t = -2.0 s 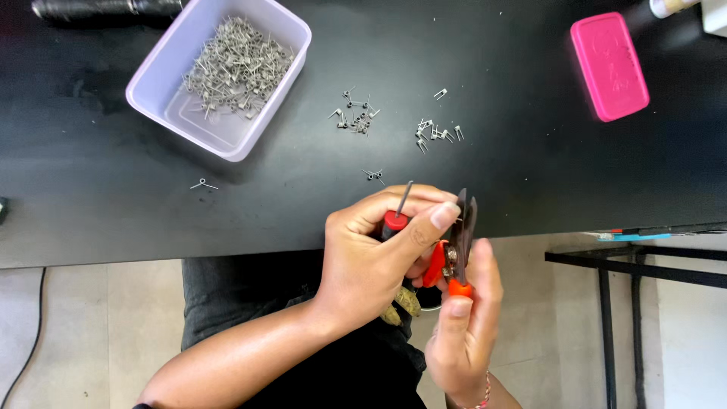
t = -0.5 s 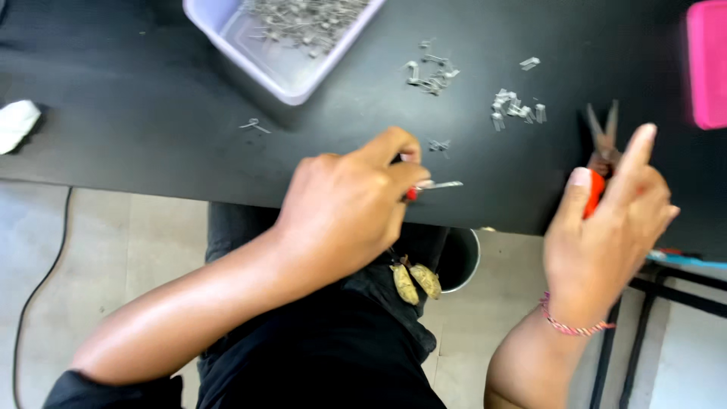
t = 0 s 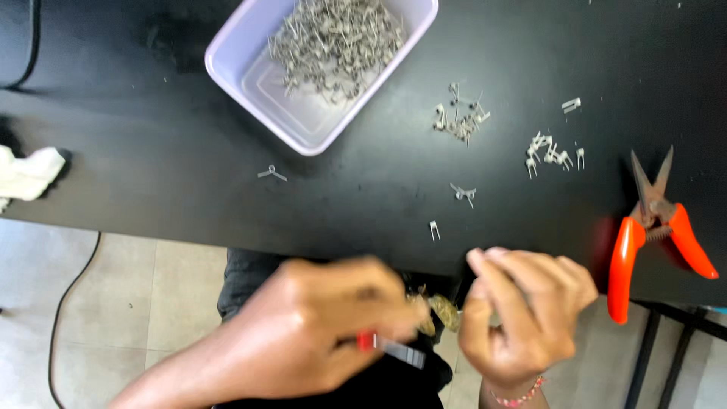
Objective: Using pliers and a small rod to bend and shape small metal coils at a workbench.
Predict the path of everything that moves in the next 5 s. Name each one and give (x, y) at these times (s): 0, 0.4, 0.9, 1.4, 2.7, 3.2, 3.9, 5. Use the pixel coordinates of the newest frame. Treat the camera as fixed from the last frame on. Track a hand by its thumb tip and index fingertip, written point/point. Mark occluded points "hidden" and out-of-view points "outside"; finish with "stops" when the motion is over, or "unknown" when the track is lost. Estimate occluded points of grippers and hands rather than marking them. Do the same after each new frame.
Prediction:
red-handled rod tool: (369, 342) (375, 326) (383, 321) (387, 333) (406, 352) (464, 340) (392, 327) (370, 325)
yellow-handled pliers: (436, 310) (436, 310) (436, 310) (436, 310) (436, 310) (425, 315) (485, 351) (473, 357)
small metal coil: (434, 228) (434, 228) (482, 208) (550, 166) (550, 166) hidden hidden hidden
small metal coil: (469, 195) (469, 195) (469, 195) (469, 196) (458, 338) (460, 334) (455, 311) (433, 324)
left hand: (394, 327)/(417, 325) (392, 333)/(401, 329) (400, 329)/(409, 322) (399, 339)/(416, 337) (453, 367)/(443, 348) (456, 330)/(453, 348) (440, 330)/(449, 316) (415, 335)/(421, 326)
right hand: (487, 274)/(471, 257) (468, 266)/(445, 254) (498, 248)/(481, 223) (485, 193)/(473, 183) (491, 361)/(462, 334) (417, 320)/(427, 300) (490, 371)/(510, 365) (483, 381)/(498, 366)

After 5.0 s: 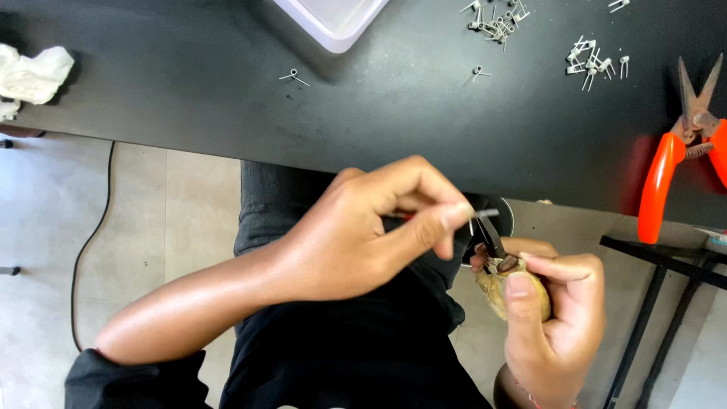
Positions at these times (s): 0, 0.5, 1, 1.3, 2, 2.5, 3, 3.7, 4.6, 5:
red-handled rod tool: (409, 216) (492, 206) (493, 203) (499, 215) (495, 208) (485, 209) (497, 200) (424, 206) (445, 240) (494, 225)
yellow-handled pliers: (503, 268) (501, 272) (502, 267) (499, 272) (503, 271) (509, 271) (506, 275) (510, 277) (518, 285) (516, 274)
small metal coil: (471, 219) (478, 213) (480, 212) (487, 220) (481, 216) (493, 212) (487, 204) (483, 206) (499, 236) (489, 228)
left hand: (460, 218)/(461, 218) (463, 219)/(481, 214) (463, 212)/(487, 213) (471, 220)/(485, 226) (466, 218)/(487, 216) (479, 224)/(485, 199) (479, 203)/(486, 187) (475, 200)/(479, 191) (492, 249)/(498, 221) (468, 222)/(496, 222)
right hand: (518, 282)/(532, 272) (503, 289)/(525, 282) (494, 283)/(524, 276) (526, 284)/(529, 273) (512, 288)/(529, 277) (501, 288)/(532, 286) (492, 291)/(526, 294) (500, 291)/(532, 295) (513, 299)/(543, 292) (510, 291)/(538, 285)

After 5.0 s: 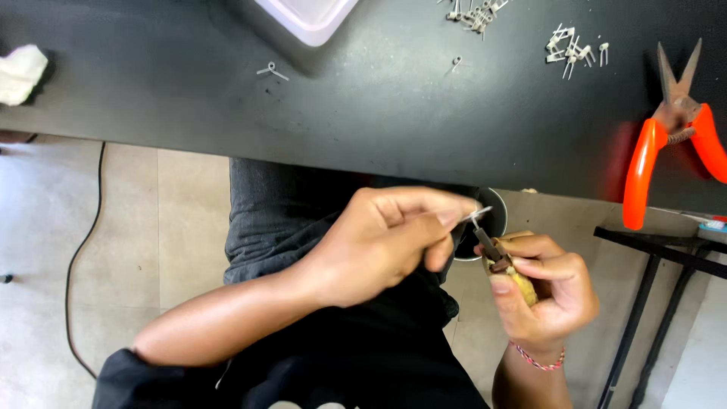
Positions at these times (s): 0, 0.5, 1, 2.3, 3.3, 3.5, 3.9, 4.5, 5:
red-handled rod tool: (477, 214) (425, 218) (431, 215) (425, 208) (431, 209) (433, 224) (496, 274) (463, 317) (458, 302)
yellow-handled pliers: (501, 262) (499, 263) (498, 258) (492, 254) (501, 272) (503, 281) (524, 280) (452, 305) (471, 299)
small metal coil: (474, 217) (472, 212) (476, 210) (471, 202) (477, 214) (480, 226) (489, 275) (459, 306) (432, 285)
left hand: (451, 212)/(480, 211) (468, 231)/(472, 195) (462, 224)/(457, 196) (462, 219)/(468, 189) (468, 211)/(463, 209) (451, 208)/(469, 219) (476, 288)/(477, 278) (449, 295)/(443, 290) (443, 273)/(441, 281)
right hand: (497, 280)/(524, 272) (495, 282)/(524, 273) (495, 276)/(524, 267) (488, 269)/(515, 264) (499, 285)/(525, 278) (511, 295)/(529, 287) (543, 297)/(552, 282) (477, 312)/(441, 270) (464, 327)/(495, 313)

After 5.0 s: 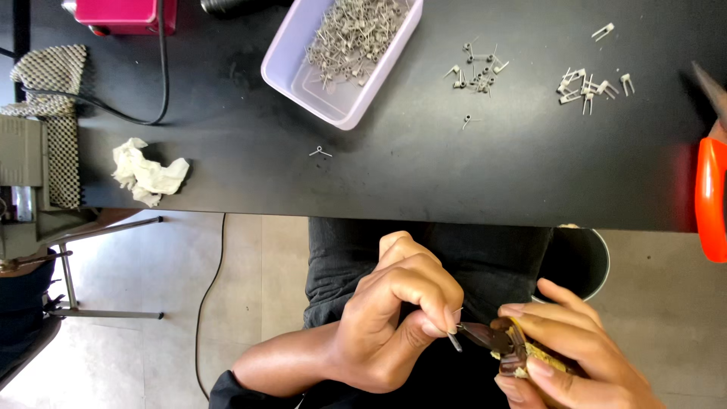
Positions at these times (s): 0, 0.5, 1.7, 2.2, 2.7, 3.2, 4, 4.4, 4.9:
red-handled rod tool: (453, 340) (436, 310) (422, 268) (426, 265) (431, 267) (419, 286) (444, 319) (422, 333) (434, 329)
yellow-handled pliers: (511, 345) (536, 353) (513, 332) (508, 333) (521, 328) (537, 348) outside outside outside
small metal coil: (454, 327) (464, 342) hidden hidden hidden hidden (487, 377) (481, 373) (483, 390)
left hand: (436, 313)/(442, 321) (448, 324)/(460, 330) (459, 273)/(455, 286) (463, 266)/(464, 277) (472, 271)/(472, 279) (467, 297)/(467, 302) (458, 368)/(443, 343) (464, 367)/(484, 359) (465, 372)/(485, 378)
right hand: (511, 376)/(531, 361) (548, 378)/(542, 348) (530, 356)/(564, 347) (519, 356)/(553, 345) (531, 354)/(567, 347) (550, 372)/(576, 351) (507, 403)/outside (504, 385)/outside (511, 408)/(541, 397)

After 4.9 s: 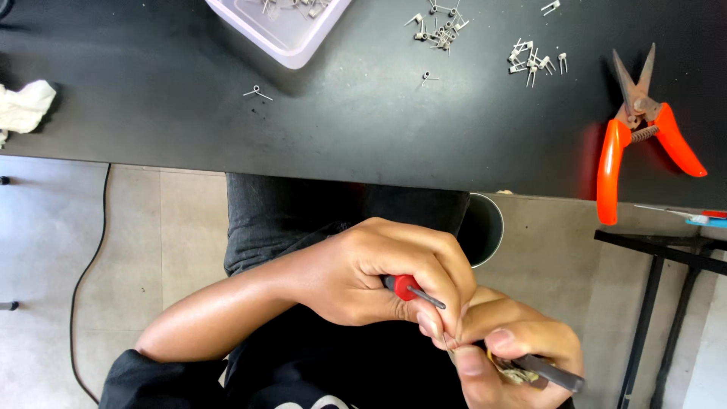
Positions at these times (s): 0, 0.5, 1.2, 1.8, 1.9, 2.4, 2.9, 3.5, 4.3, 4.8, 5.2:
orange-handled snips: (640, 117) (640, 117) (640, 117) (640, 117) (640, 117) (579, 212) (505, 217) (502, 218) (623, 115) stops
red-handled rod tool: (404, 286) (405, 273) (392, 276) (381, 253) (382, 249) (434, 197) (442, 178) (448, 169) (384, 160) (380, 246) (387, 239)
yellow-handled pliers: (520, 366) (516, 335) (502, 331) (426, 259) stops
small metal coil: (450, 343) (451, 308) (437, 330) (459, 257) (462, 252) (520, 188) (525, 166) (527, 159) (428, 148) stops
left hand: (441, 327)/(455, 332) (436, 320)/(468, 300) (441, 311)/(453, 309) (447, 254)/(449, 247) (449, 244)/(451, 245) (498, 177)/(509, 187) (500, 151)/(516, 162) (503, 144)/(521, 157) (416, 135)/(422, 113) (412, 252)/(430, 245) (420, 239)/(432, 239)
right hand: (468, 357)/(500, 343) (468, 328)/(495, 309) (443, 330)/(480, 311) (505, 228)/(506, 224) (635, 173)/(650, 160) (594, 260)/(605, 190) (501, 267)/(530, 206) (506, 261)/(533, 198) (610, 122)/(667, 75) (449, 152)/(434, 141) (459, 157)/(446, 152)

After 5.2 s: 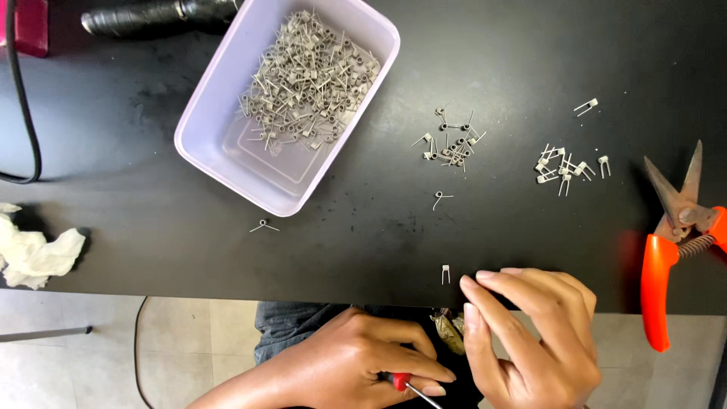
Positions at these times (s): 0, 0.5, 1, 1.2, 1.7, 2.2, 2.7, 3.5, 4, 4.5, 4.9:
orange-handled snips: (685, 225) (685, 225) (685, 225) (685, 225) (685, 225) (685, 225) (685, 225) (685, 225) (690, 232) (562, 360) (553, 347)
red-handled rod tool: (401, 381) (399, 383) (386, 400) outside outside outside (393, 399) (385, 407) outside (482, 355) (480, 349)
small metal coil: (445, 273) (445, 273) (470, 340) (484, 377) outside outside outside outside outside (581, 370) (578, 366)
left hand: (437, 387)/(452, 382) (436, 389)/(448, 384) (423, 401)/(435, 396) outside/(425, 390) outside outside/(431, 374) outside outside outside (559, 358)/(556, 365) (555, 345)/(552, 373)
right hand: (480, 290)/(465, 283) (477, 294)/(463, 284) (456, 278)/(455, 277) (502, 394)/(501, 379) outside (502, 406)/(482, 381) outside/(492, 398) outside/(496, 396) (646, 252)/outside outside/(613, 364) outside/(585, 355)

